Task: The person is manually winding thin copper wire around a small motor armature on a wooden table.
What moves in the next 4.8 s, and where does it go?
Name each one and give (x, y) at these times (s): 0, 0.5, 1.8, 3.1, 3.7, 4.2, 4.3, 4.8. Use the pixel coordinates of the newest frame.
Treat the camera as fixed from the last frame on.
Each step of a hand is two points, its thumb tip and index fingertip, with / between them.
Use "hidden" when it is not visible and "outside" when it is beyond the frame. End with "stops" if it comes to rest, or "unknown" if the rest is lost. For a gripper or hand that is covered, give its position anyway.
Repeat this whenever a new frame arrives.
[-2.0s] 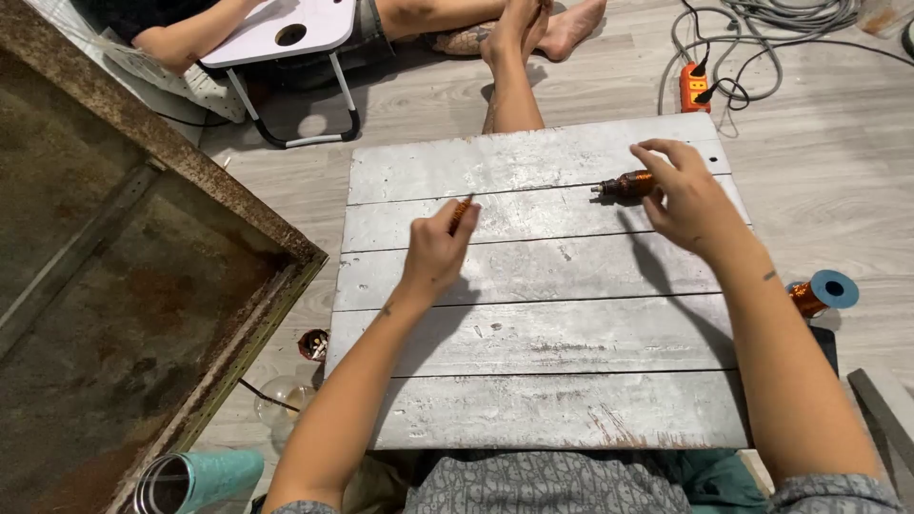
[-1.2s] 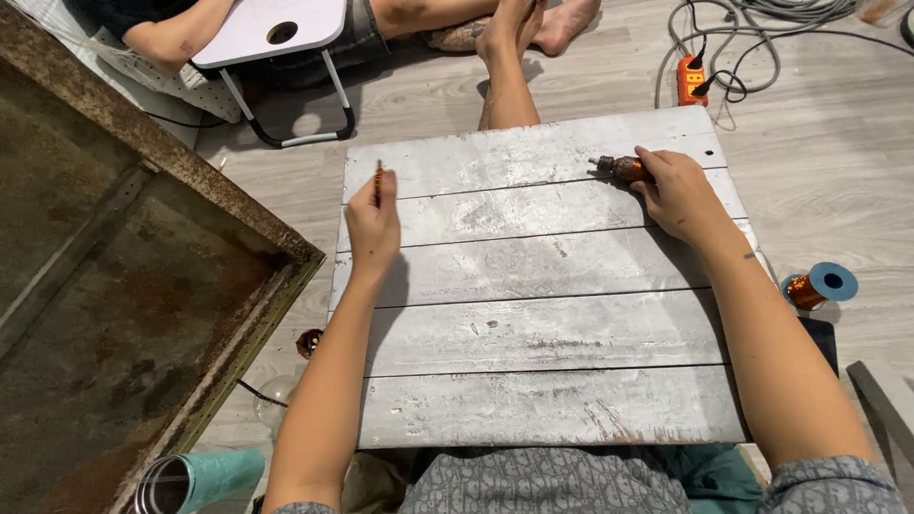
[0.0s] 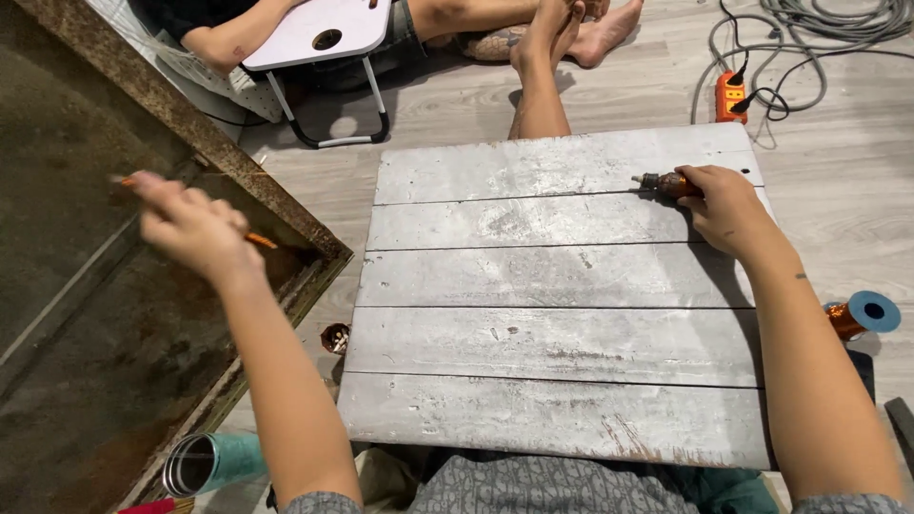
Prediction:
thin rod wrapped in copper wire: (188, 208) (133, 265) (548, 307) (554, 313) (529, 248) (528, 297) (525, 269) (538, 325)
left hand: (135, 176)/(181, 200) (81, 241)/(125, 250) (537, 311)/(525, 336) (521, 314)/(524, 338) (502, 264)/(497, 291) (505, 302)/(499, 323) (498, 281)/(495, 304) (512, 321)/(499, 341)
right hand: (689, 205)/(678, 175) (681, 197)/(693, 188) (565, 280)/(552, 285) (537, 279)/(525, 293) (533, 290)/(520, 296) (548, 278)/(532, 282) (539, 292)/(527, 290) (552, 278)/(528, 276)

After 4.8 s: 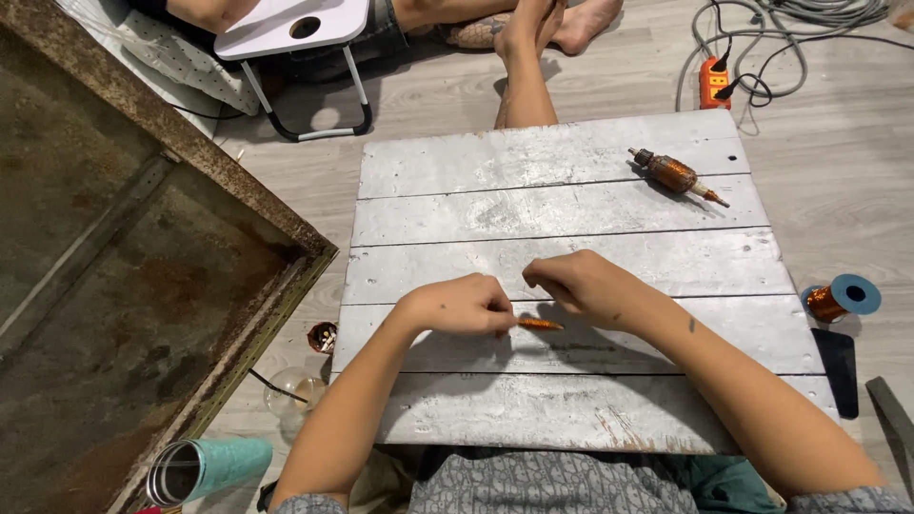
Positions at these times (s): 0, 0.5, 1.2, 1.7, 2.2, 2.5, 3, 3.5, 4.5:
thin rod wrapped in copper wire: (534, 324) (531, 325) (515, 299) (533, 327) (537, 330) (518, 244) (515, 288) (531, 316) (526, 267)
left hand: (508, 321)/(495, 341) (509, 323)/(488, 340) (508, 300)/(496, 320) (513, 327)/(503, 346) (517, 328)/(500, 349) (501, 255)/(500, 279) (503, 297)/(496, 318) (511, 313)/(494, 338) (518, 270)/(494, 300)
right hand: (546, 277)/(523, 276) (538, 284)/(519, 284) (539, 296)/(521, 300) (540, 285)/(518, 291) (538, 281)/(526, 291) (532, 297)/(520, 307) (542, 293)/(527, 301) (552, 290)/(527, 280) (540, 295)/(524, 300)

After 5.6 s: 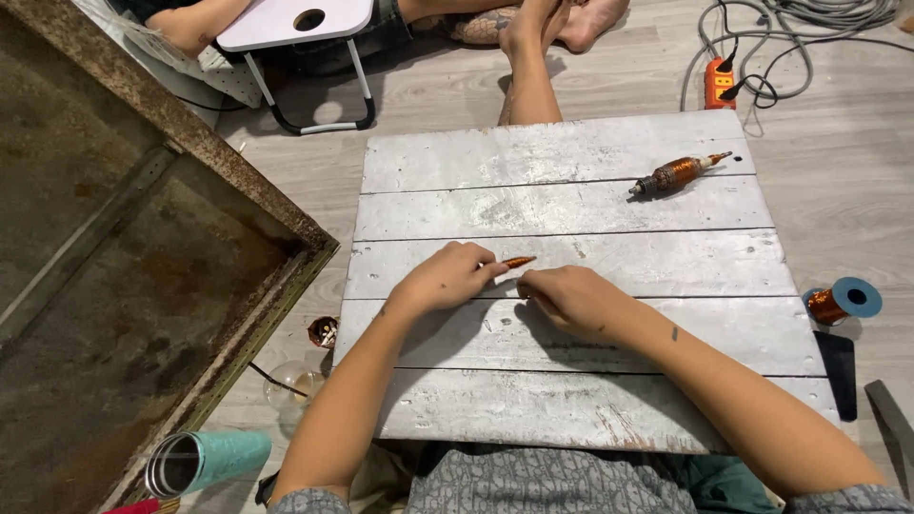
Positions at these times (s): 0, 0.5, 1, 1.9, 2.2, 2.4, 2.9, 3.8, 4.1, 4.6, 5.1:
thin rod wrapped in copper wire: (514, 263) (531, 309) (533, 268) (545, 240) (545, 281) (533, 229) (543, 274) (531, 249) (530, 281) (549, 291) (550, 255)
left hand: (498, 267)/(487, 290) (518, 310)/(491, 327) (526, 271)/(501, 297) (552, 241)/(501, 285) (549, 284)/(513, 307) (530, 235)/(505, 265) (532, 275)/(507, 302) (517, 252)/(495, 284) (525, 280)/(500, 311) (531, 292)/(508, 319) (535, 253)/(541, 265)
right hand: (534, 290)/(530, 295) (546, 274)/(534, 280) (539, 287)/(536, 298) (548, 270)/(553, 285) (577, 266)/(560, 263) (566, 270)/(552, 268) (574, 250)/(566, 256) (562, 283)/(549, 284) (562, 257)/(559, 265) (568, 259)/(560, 261) (568, 268)/(570, 275)

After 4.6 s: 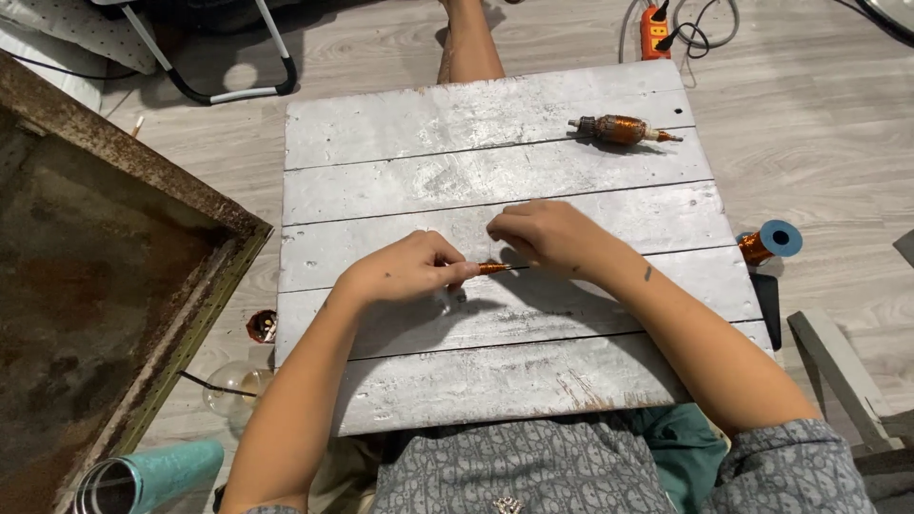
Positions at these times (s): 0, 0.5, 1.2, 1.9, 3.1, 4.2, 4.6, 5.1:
thin rod wrapped in copper wire: (487, 267) (486, 228) (479, 214) (475, 212) (472, 226) (464, 231) (445, 214) (443, 215)
left hand: (468, 270)/(447, 300) (469, 229)/(477, 239) (468, 217)/(474, 227) (465, 217)/(464, 227) (479, 228)/(475, 253) (478, 230)/(464, 250) (470, 208)/(454, 234) (460, 210)/(443, 241)
right hand: (505, 230)/(498, 234) (505, 241)/(509, 248) (502, 230)/(500, 238) (500, 228)/(502, 234) (498, 238)/(486, 240) (498, 241)/(491, 245) (498, 238)/(493, 243) (474, 282)/(469, 287)

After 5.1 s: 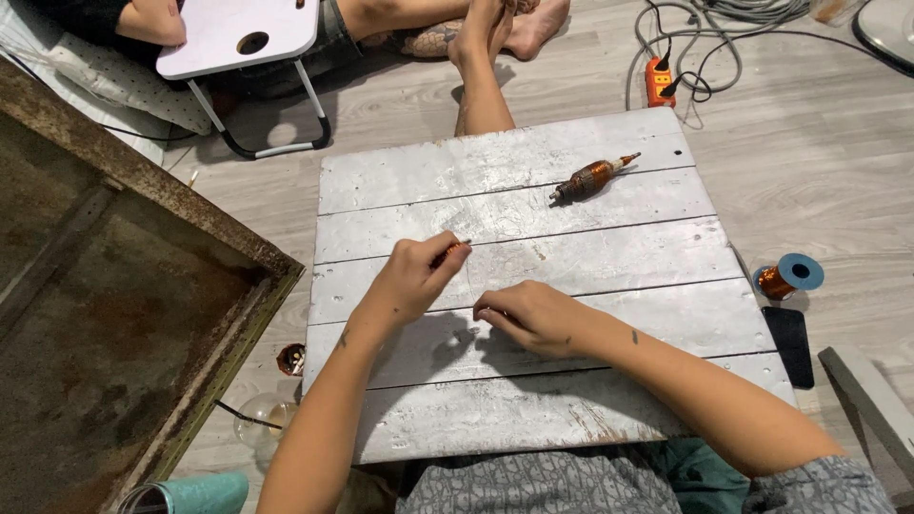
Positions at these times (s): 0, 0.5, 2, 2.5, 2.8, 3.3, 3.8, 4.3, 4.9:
thin rod wrapped in copper wire: (454, 248) (471, 268) (474, 305) (455, 277) (469, 304) (451, 276) (467, 292) (475, 298) (469, 285)
left hand: (470, 243)/(455, 272) (490, 266)/(470, 288) (489, 314)/(479, 329) (466, 279)/(458, 298) (489, 310)/(477, 332) (465, 281)/(460, 297) (475, 301)/(461, 321) (482, 306)/(484, 314) (479, 290)/(477, 301)
right hand: (484, 309)/(480, 315) (489, 285)/(469, 291) (503, 290)/(504, 297) (493, 289)/(495, 300) (502, 293)/(499, 305) (497, 298)/(487, 307) (501, 282)/(494, 287) (507, 276)/(486, 278) (504, 286)/(491, 289)

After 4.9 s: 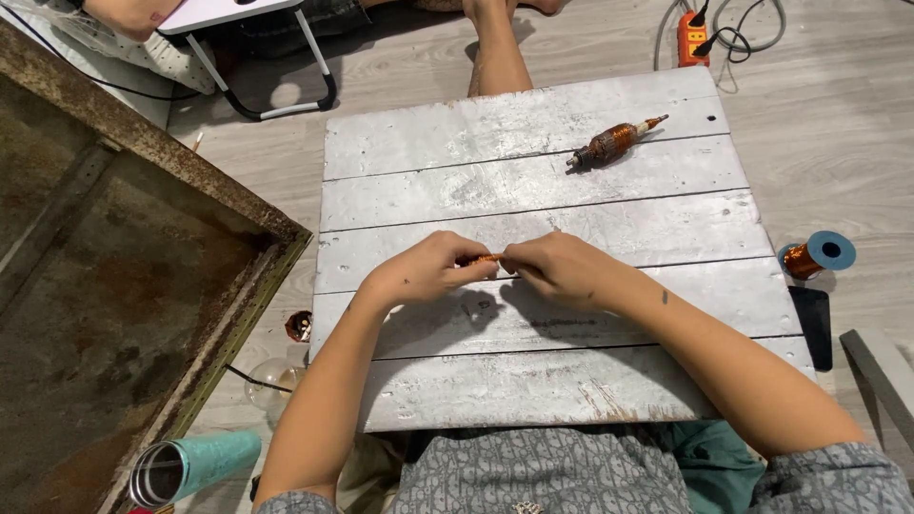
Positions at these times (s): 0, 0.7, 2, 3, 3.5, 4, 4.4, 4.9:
thin rod wrapped in copper wire: (481, 260) (494, 276) (500, 288) (483, 258) (485, 252) (487, 251) (496, 301) (482, 268)
left hand: (492, 266)/(489, 277) (500, 281)/(496, 292) (501, 294)/(498, 308) (481, 265)/(470, 288) (483, 264)/(474, 280) (486, 264)/(481, 272) (498, 312)/(485, 322) (486, 280)/(468, 299)
right hand: (518, 262)/(504, 265) (519, 259)/(510, 266) (519, 261)/(515, 267) (527, 274)/(514, 277) (528, 273)/(517, 276) (521, 274)/(510, 278) (524, 276)/(510, 272) (520, 285)/(512, 289)

